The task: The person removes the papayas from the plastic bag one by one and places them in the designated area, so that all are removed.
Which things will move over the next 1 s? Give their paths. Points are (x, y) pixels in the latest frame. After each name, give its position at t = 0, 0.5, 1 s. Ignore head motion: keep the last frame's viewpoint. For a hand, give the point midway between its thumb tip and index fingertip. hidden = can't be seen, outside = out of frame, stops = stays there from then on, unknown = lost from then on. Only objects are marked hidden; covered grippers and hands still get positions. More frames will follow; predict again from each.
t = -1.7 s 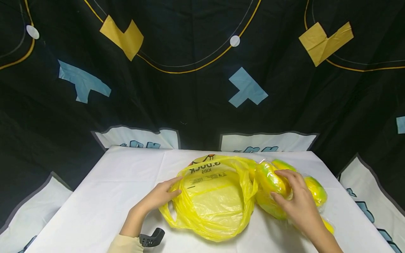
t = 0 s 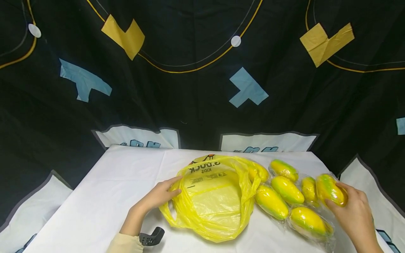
plastic-wrapped yellow papaya: (331, 191) (339, 198) (338, 204)
right hand: (327, 191) (336, 199) (337, 206)

